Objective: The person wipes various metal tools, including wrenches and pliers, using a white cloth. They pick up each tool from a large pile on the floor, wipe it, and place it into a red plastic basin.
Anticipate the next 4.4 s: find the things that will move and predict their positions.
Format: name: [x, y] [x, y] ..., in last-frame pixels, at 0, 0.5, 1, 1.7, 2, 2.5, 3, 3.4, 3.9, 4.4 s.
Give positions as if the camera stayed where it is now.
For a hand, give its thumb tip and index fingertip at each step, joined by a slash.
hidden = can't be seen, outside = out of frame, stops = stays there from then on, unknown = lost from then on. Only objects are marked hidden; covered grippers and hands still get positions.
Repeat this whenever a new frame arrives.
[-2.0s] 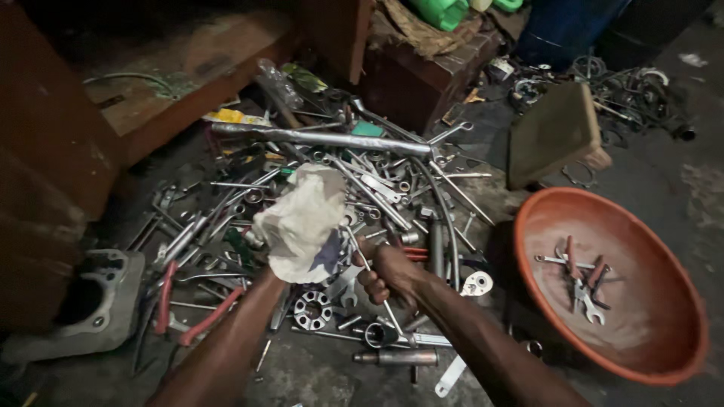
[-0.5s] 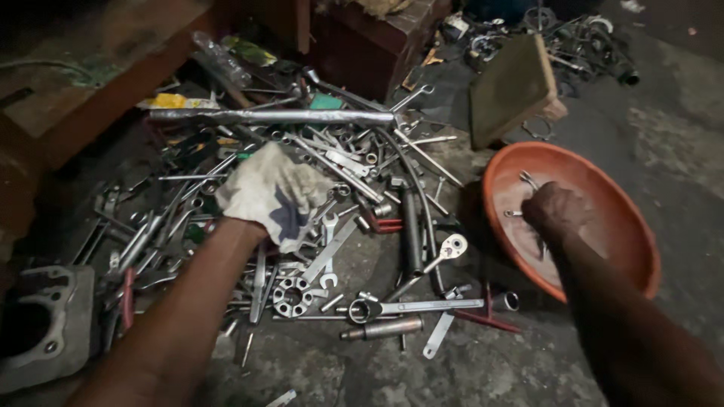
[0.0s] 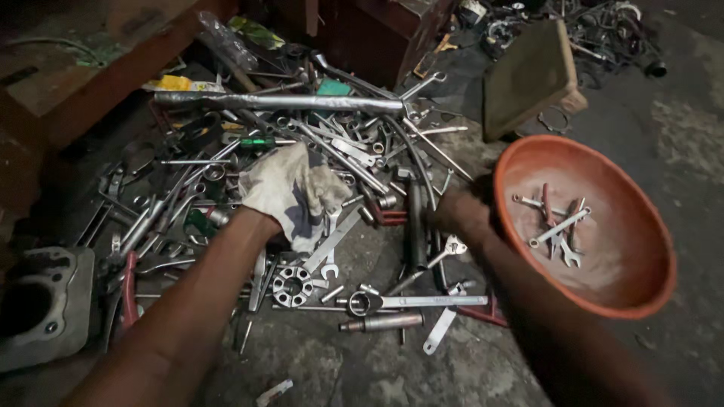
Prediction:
white cloth with blue star: [294, 194] [303, 198] [275, 197] [259, 194] [284, 194] [289, 219] [305, 236] [318, 248] [303, 244] [311, 168]
hammer with steel pipe handle: [416, 220] [424, 203] [301, 210] [271, 224] [256, 202] [269, 196] [307, 183] [347, 204] [390, 201] [365, 261]
left hand: [305, 149]/[310, 158] [313, 164]/[325, 172] [270, 164]/[285, 177] [263, 160]/[268, 171] [299, 167]/[303, 176] [321, 206]/[322, 212] [329, 233]/[323, 232] [336, 239]/[349, 238] [325, 249]/[333, 237] [343, 182]/[348, 163]
right hand: [425, 213]/[444, 203] [423, 232]/[419, 230] [334, 251]/[329, 243] [342, 195]/[341, 187] [337, 186]/[341, 168] [315, 214]/[331, 231] [338, 190]/[330, 193] [359, 173]/[359, 174] [405, 169]/[400, 172] [339, 240]/[345, 222]

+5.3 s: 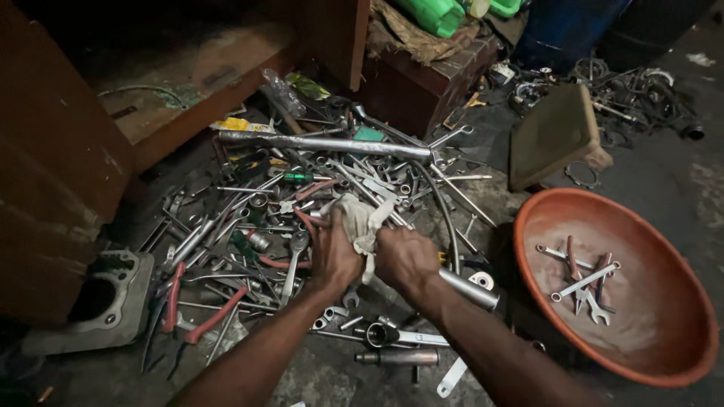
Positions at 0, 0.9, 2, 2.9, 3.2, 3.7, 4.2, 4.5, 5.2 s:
white cloth with blue star: [359, 224] [349, 254] [331, 263] [286, 186] [262, 197] [307, 214] [319, 220] [321, 224] [326, 242]
hammer with steel pipe handle: [430, 269] [400, 270] [408, 256] [479, 245] [540, 244] [544, 258] [548, 271] stops
short chrome socket: [407, 236] [407, 236] [407, 236] [407, 236] [407, 236] [407, 236] [409, 238] [411, 240] [370, 223]
left hand: [355, 245]/[336, 207] [377, 240]/[381, 235] [345, 229]/[360, 234] [280, 173]/[298, 164] [259, 163]/[276, 146] [290, 174]/[303, 161] [320, 179]/[334, 171] [321, 185]/[335, 179] [340, 211]/[353, 213]
right hand: [387, 249]/[391, 251] [382, 275]/[378, 264] [389, 263]/[370, 250] [437, 243]/[444, 233] [524, 206]/[523, 223] [541, 249]/[554, 254] [395, 242]/[408, 242] [402, 245]/[420, 243] [364, 218]/[371, 195]

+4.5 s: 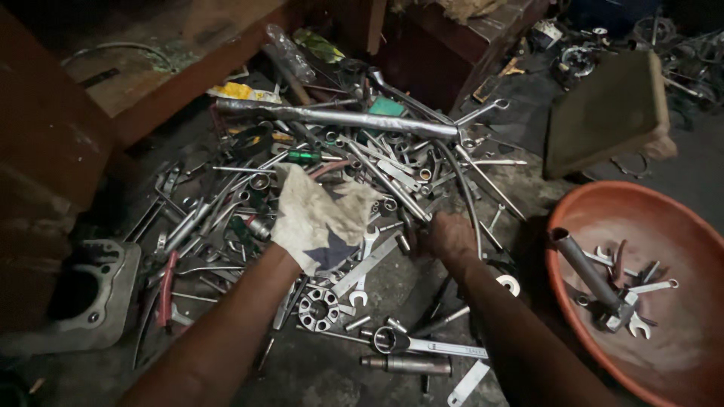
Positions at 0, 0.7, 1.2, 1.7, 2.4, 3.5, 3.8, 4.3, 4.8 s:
white cloth with blue star: [322, 220] [328, 241] [329, 246] [319, 246] [364, 228] [301, 246] [334, 246] [318, 235] [310, 225]
short chrome socket: [427, 234] [381, 222] [368, 226] [354, 230] hidden [369, 243] [387, 235] [526, 211] [626, 286]
left hand: [324, 173]/[340, 166] [346, 205]/[362, 207] [343, 206]/[357, 212] [322, 195]/[344, 217] [374, 240]/[376, 232] [283, 171]/[335, 228] [370, 233]/[370, 231] [291, 184]/[300, 195] [294, 179]/[305, 191]
right hand: [416, 237]/[436, 235] [373, 214]/[384, 184] [389, 203]/[390, 226] [346, 246]/[352, 218] [400, 204]/[392, 230] [383, 244]/[373, 222] [384, 225]/[384, 229] [539, 215]/[521, 216] [471, 204]/[477, 225]

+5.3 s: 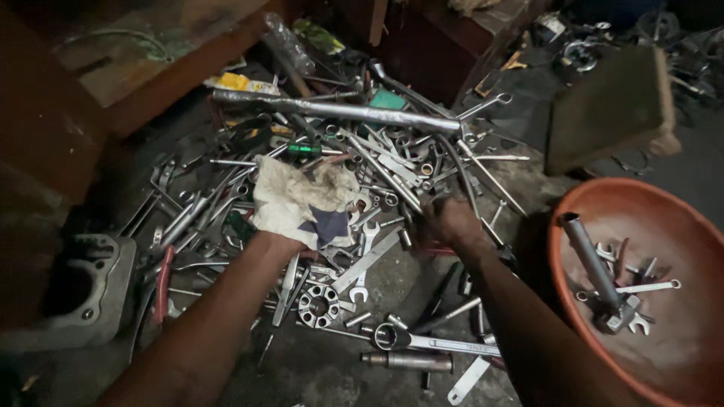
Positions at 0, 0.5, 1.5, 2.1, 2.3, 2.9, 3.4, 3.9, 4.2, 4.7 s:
white cloth with blue star: [304, 202] [302, 200] [340, 234] [359, 269] [362, 272] [357, 247] [340, 249] [364, 252] [357, 237] [356, 250]
shorter steel socket bar: [395, 190] [395, 190] [393, 236] [384, 226] [390, 224] [386, 216] [386, 214] [395, 218] [395, 220] [403, 219]
long steel socket bar: [385, 171] [388, 149] [362, 164] [403, 230] [426, 220] [457, 224] [458, 224] [456, 224] [454, 232] [410, 254]
left hand: [284, 155]/[297, 167] [284, 160]/[300, 171] [351, 193]/[362, 214] [366, 217]/[377, 244] [365, 218]/[378, 247] [359, 222]/[371, 235] [351, 189]/[357, 240] [347, 202]/[367, 240] [347, 195]/[370, 223] [362, 195]/[376, 221]
right hand: [423, 211]/[432, 213] [413, 200]/[423, 192] [383, 190]/[387, 198] [403, 193]/[413, 191] [410, 192]/[428, 186] [419, 186]/[436, 187] [434, 185]/[441, 181] [426, 188]/[440, 185] [423, 192]/[440, 191] [408, 199]/[413, 201]

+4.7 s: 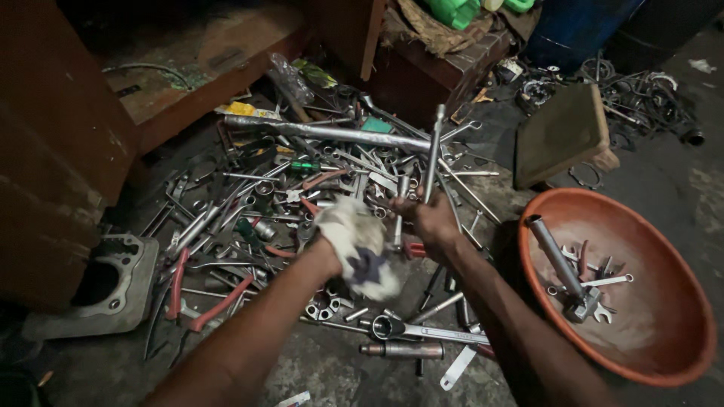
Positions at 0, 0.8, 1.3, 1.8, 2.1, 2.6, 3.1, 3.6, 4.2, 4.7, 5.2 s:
white cloth with blue star: [358, 245] [350, 222] [321, 207] [290, 210] [315, 205] [330, 187] [320, 182] [399, 175] [398, 252] [399, 247] [397, 240]
shorter steel socket bar: [400, 213] [373, 233] [351, 240] [430, 258] [476, 269] [551, 287] stops
long steel socket bar: [431, 170] [387, 191] [360, 203] [569, 229] [595, 255] [366, 211] [359, 223] [381, 140] [413, 227] [442, 214] [419, 225]
left hand: [362, 196]/[375, 219] [357, 193]/[369, 200] [325, 169]/[323, 165] [259, 162]/[314, 174] [289, 149]/[340, 174] [317, 149]/[350, 168] [314, 153]/[337, 164] [405, 157]/[415, 174] [414, 247]/[416, 256] [385, 242]/[401, 243] [386, 216]/[403, 221]
right hand: [403, 199]/[407, 201] [369, 223]/[377, 225] [355, 229]/[358, 240] [494, 213]/[481, 213] [531, 219]/[519, 220] [377, 250]/[377, 240] [414, 203]/[410, 202] [444, 176]/[410, 171] [441, 176]/[422, 190] [485, 181]/[465, 188] [481, 190]/[465, 197]

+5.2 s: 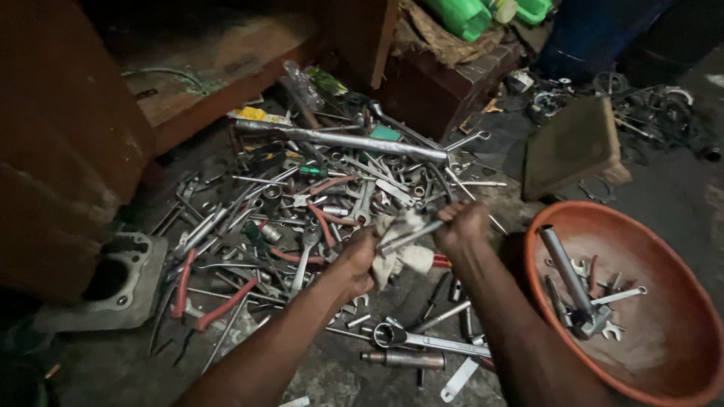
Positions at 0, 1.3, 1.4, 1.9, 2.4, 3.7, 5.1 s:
white cloth with blue star: [399, 246] [274, 167] [233, 139] [319, 231] [310, 216] [331, 222] [354, 236]
long steel socket bar: [421, 232] [532, 235] [570, 246] [590, 323] stops
double open-ended wrench: [361, 271] [361, 271] [361, 271] [361, 271] [363, 269] [405, 288] [377, 230]
left hand: [389, 222]/[406, 227] [244, 149]/[269, 144] [244, 146]/[268, 142] [324, 199]/[339, 212] [307, 190]/[330, 198] [323, 181]/[350, 183] [366, 214]/[376, 224]
right hand: [486, 199]/[469, 205] [504, 233]/[510, 231] [545, 244]/[554, 241] [418, 261]/[415, 254] [350, 302]/[365, 297] [414, 315]/[421, 301] [378, 235]/[382, 227]

